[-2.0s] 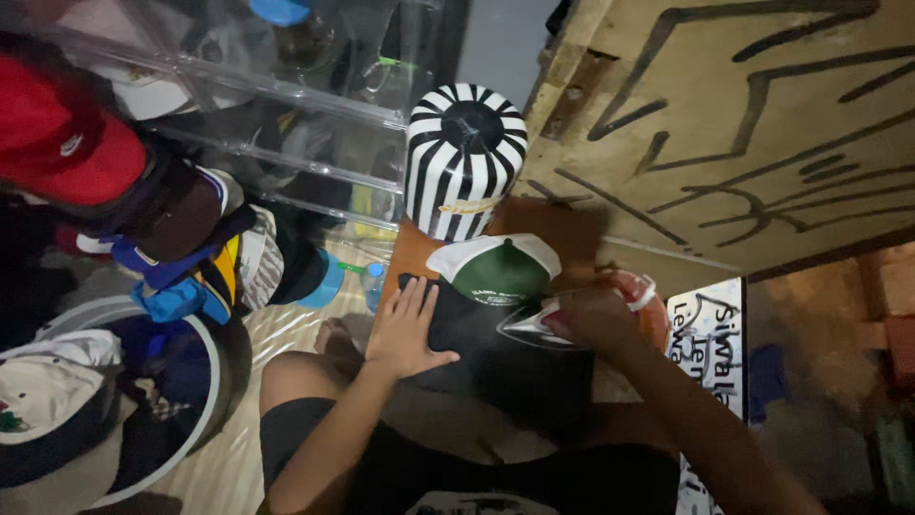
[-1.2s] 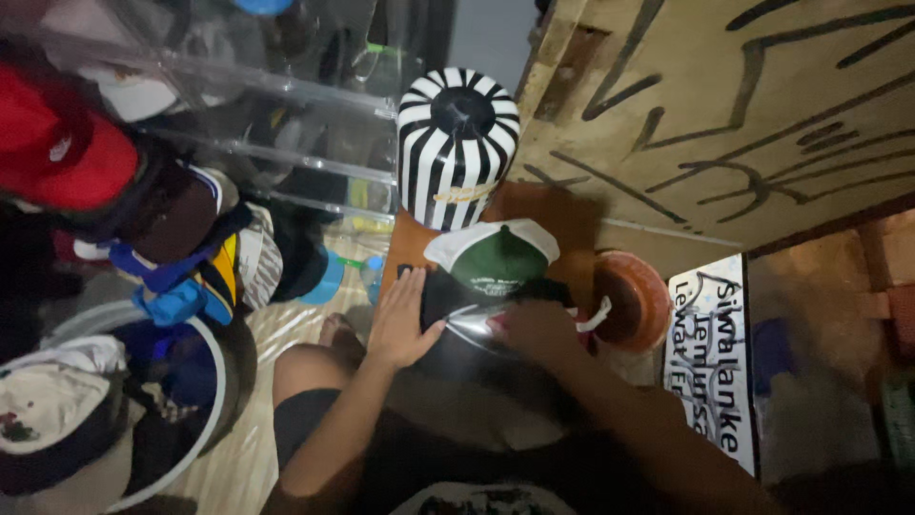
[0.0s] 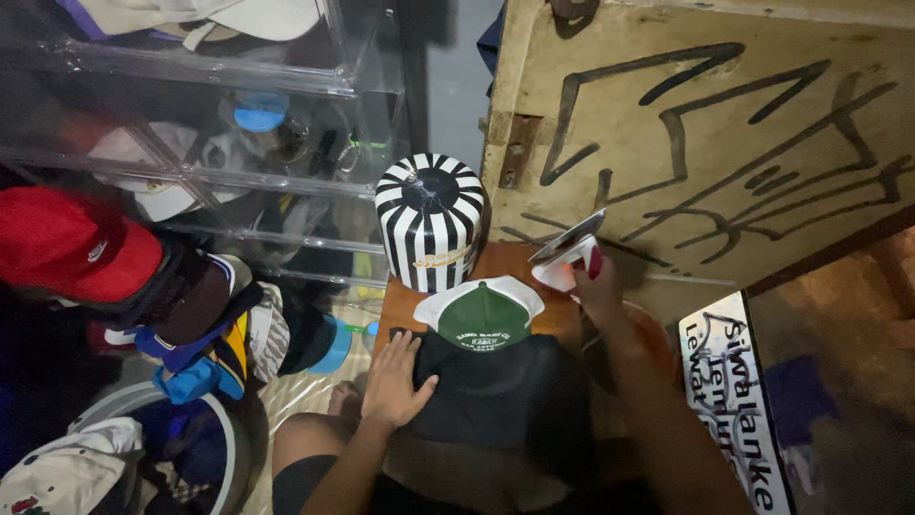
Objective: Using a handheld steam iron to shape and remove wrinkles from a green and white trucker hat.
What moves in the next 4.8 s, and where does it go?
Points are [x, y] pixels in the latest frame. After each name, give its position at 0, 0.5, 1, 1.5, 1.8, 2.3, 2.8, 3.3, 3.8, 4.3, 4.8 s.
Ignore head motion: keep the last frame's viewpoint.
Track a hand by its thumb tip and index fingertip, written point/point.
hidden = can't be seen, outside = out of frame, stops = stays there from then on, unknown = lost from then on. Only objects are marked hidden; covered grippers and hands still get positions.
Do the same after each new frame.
green and white trucker hat: [480, 312] [480, 312] [480, 312] [480, 312] [480, 312] [482, 329] [519, 332] [529, 356] [504, 364] stops
black cloth: [497, 386] [494, 391] [505, 435] [497, 437] [446, 377] [427, 372] [425, 376] [402, 377] stops
left hand: [436, 375]/[419, 339] [426, 379]/[422, 350] [461, 417]/[463, 412] [460, 404]/[463, 392] [423, 359]/[426, 344] [431, 388]/[423, 363] [426, 391]/[418, 365] [462, 377]/[471, 366] [440, 386]/[446, 375] [443, 388]/[443, 376] [455, 398]/[454, 383]
right hand: [577, 270]/[586, 267] [561, 369]/[565, 355] [555, 435]/[550, 425] [577, 441]/[584, 412] [557, 391]/[564, 371] [523, 350]/[545, 335] [568, 353]/[568, 348] [589, 387]/[590, 375] [580, 411]/[565, 386] [569, 405]/[569, 396] [571, 401]/[574, 393]

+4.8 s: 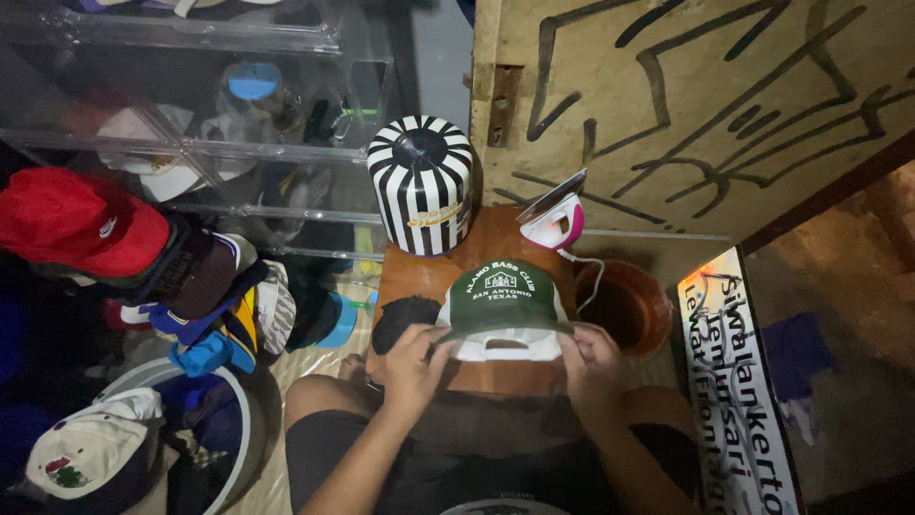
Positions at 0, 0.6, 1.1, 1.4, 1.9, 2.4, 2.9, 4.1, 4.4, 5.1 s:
green and white trucker hat: [502, 308] [501, 303] [500, 305] [500, 305] [543, 286] [570, 275] [601, 275] [512, 168] [447, 155] [453, 285]
black cloth: [402, 320] [402, 320] [402, 320] [402, 320] [423, 327] [476, 313] [544, 296] stops
black and white striped hat form: [422, 185] [422, 185] [422, 185] [422, 185] [422, 185] [422, 185] [425, 181] [454, 286] [454, 286] hidden
left hand: [451, 342]/[449, 329] [434, 342]/[443, 324] [442, 341]/[447, 329] [443, 342]/[446, 331] [435, 340]/[398, 302] [524, 293]/[514, 293] [506, 252]/[473, 225] [431, 234]/[409, 201] [378, 200]/[384, 183] [400, 324]/[403, 320]
right hand: [561, 339]/[565, 334] [567, 348]/[564, 329] [562, 341]/[560, 333] [551, 343]/[550, 334] [618, 327]/[635, 304] [633, 298]/[653, 307] [667, 327]/[679, 311] [566, 232]/[597, 203] [520, 190]/[515, 170] [536, 310]/[514, 292]

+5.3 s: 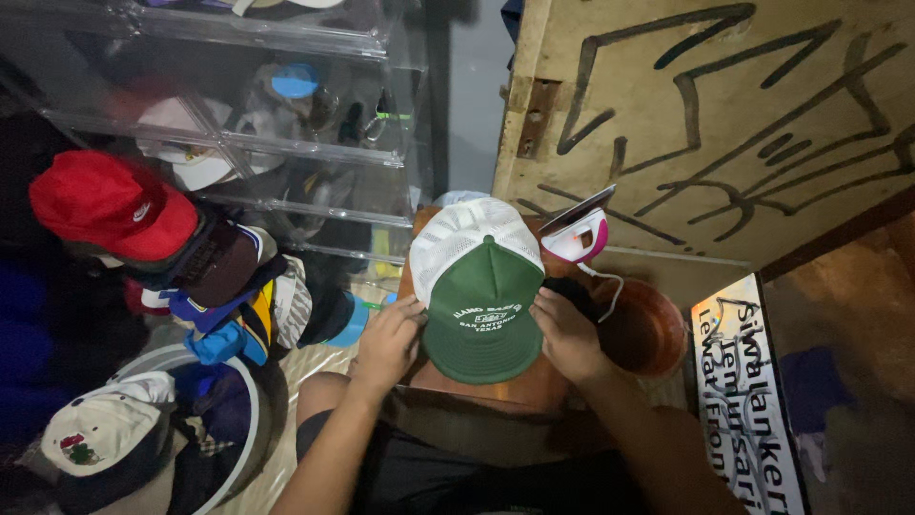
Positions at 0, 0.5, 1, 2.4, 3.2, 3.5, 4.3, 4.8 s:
green and white trucker hat: [479, 289] [474, 283] [477, 270] [486, 293] [489, 278] [487, 296] [490, 286] [488, 276]
left hand: [420, 329]/[420, 327] [436, 313]/[430, 222] [435, 325]/[433, 246] [442, 296]/[402, 234] [421, 249]/[437, 224] [428, 255]/[430, 228] [432, 255]/[446, 230] [444, 238]/[461, 217]
right hand: [545, 325]/[530, 307] [525, 309]/[514, 220] [523, 318]/[499, 244] [534, 302]/[544, 264] [552, 243]/[528, 217] [541, 257]/[533, 227] [542, 250]/[527, 228] [547, 243]/[530, 224]

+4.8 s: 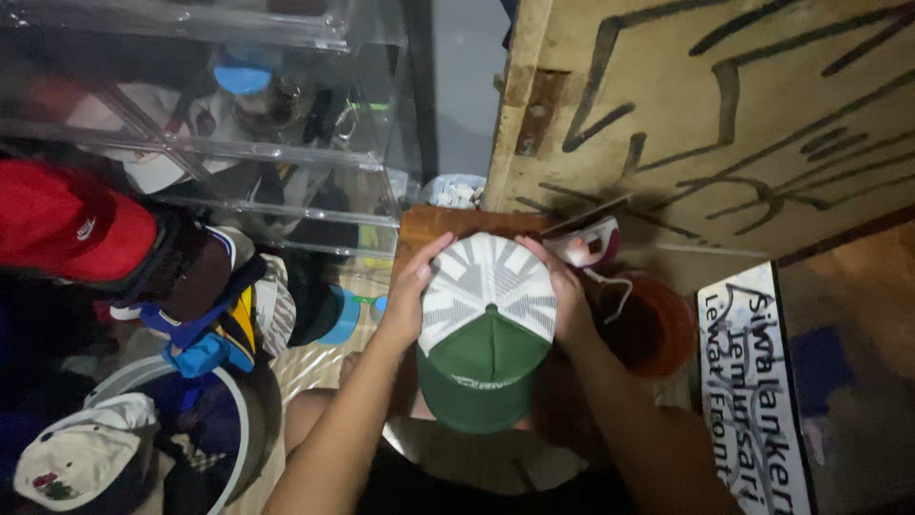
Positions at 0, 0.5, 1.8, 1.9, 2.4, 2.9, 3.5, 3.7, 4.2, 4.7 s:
green and white trucker hat: [485, 329] [489, 338] [522, 454] stops
black cloth: hidden hidden [614, 496] [599, 502] [575, 502] outside outside outside [580, 505] [589, 473]
left hand: [432, 269]/[451, 236] [440, 263]/[444, 235] [614, 506]/[607, 416] [574, 489]/[580, 446] [497, 484]/[499, 464] outside outside outside [422, 418]/[409, 411] [400, 451]/[378, 369]
right hand: [551, 262]/[531, 236] [548, 261]/[521, 240] [638, 421]/[619, 404] [648, 427]/[632, 419] [681, 432]/[689, 422] [601, 502]/[594, 466] outside/[633, 476] outside/[674, 487] [730, 413]/[737, 386] [842, 328]/[866, 317]

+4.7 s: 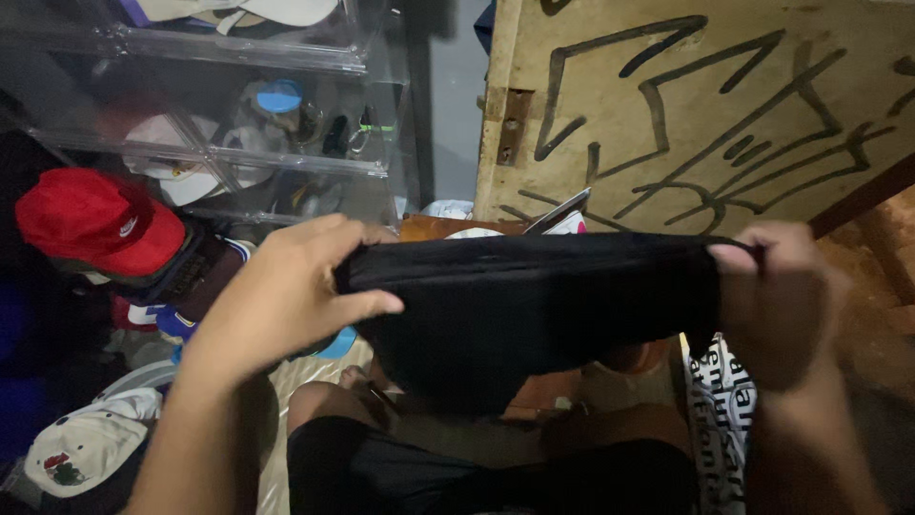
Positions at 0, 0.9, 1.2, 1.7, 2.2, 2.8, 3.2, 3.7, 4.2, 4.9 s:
black cloth: [529, 308] [469, 298] [477, 318] [472, 323] [476, 324] stops
left hand: [399, 305]/[385, 250] [403, 222]/[375, 214] [411, 291]/[410, 293] [376, 305]/[373, 309] [409, 297]/[407, 304] [419, 394]/[408, 357] [420, 382]/[424, 371] [424, 363]/[433, 355] [411, 371]/[456, 361] [416, 368]/[447, 351]
right hand: [722, 245]/[742, 241] [544, 226]/[557, 209] [545, 278]/[536, 285] [564, 283]/[565, 287] [544, 265]/[531, 266] [527, 394]/[525, 389] [536, 376]/[530, 374] [546, 363]/[532, 358] [535, 364]/[516, 350] [536, 359]/[503, 350]

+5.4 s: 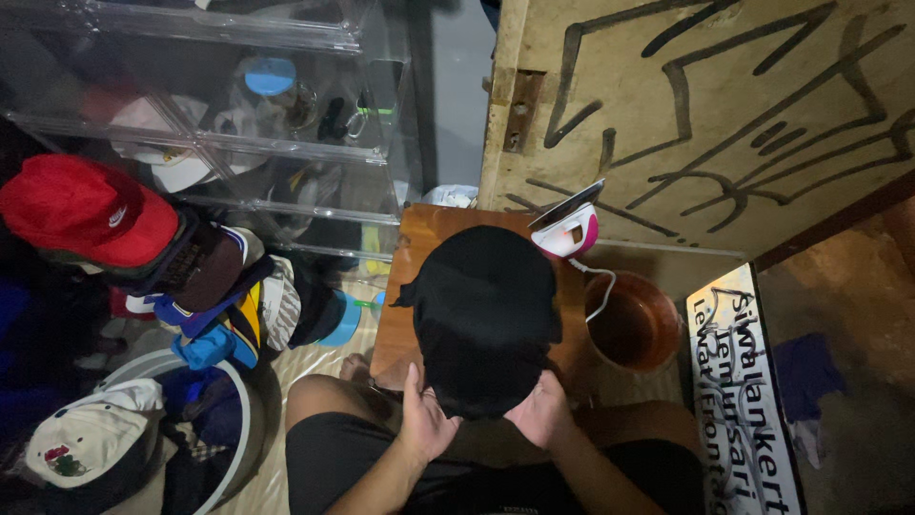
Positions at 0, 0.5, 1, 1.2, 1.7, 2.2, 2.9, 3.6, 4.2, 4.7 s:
left hand: [414, 366]/[459, 355] [420, 372]/[451, 361] [442, 388]/[454, 369] [452, 379]/[450, 368] [436, 382]/[433, 383] [448, 384]/[447, 367] [435, 262]/[439, 241] [427, 268]/[439, 245] [415, 250]/[428, 226] [440, 234]/[460, 218]
right hand: [531, 367]/[505, 347] [527, 388]/[541, 383] [544, 371]/[534, 364] [537, 369]/[520, 355] [568, 369]/[541, 373] [557, 358]/[546, 368] [548, 235]/[548, 231] [564, 247]/[542, 243] [585, 272]/[574, 253] [565, 253]/[549, 229]

